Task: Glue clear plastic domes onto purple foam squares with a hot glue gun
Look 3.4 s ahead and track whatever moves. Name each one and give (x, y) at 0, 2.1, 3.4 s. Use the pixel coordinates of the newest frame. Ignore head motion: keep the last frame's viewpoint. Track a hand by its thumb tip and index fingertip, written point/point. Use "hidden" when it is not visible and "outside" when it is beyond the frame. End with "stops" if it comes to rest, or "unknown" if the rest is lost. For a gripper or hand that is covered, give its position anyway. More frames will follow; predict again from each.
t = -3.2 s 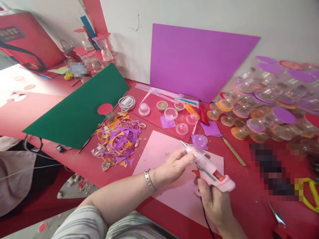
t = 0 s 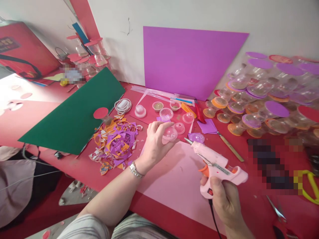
pink hot glue gun: (215, 166) (200, 173) (200, 173)
clear plastic dome: (169, 134) (177, 136) (178, 142)
red and black scissors: hidden outside (216, 178)
left hand: (176, 139)/(173, 124) (184, 145)/(182, 130) (181, 144)/(182, 135)
right hand: (211, 177)/(203, 186) outside/(301, 226) (223, 186)/(213, 168)

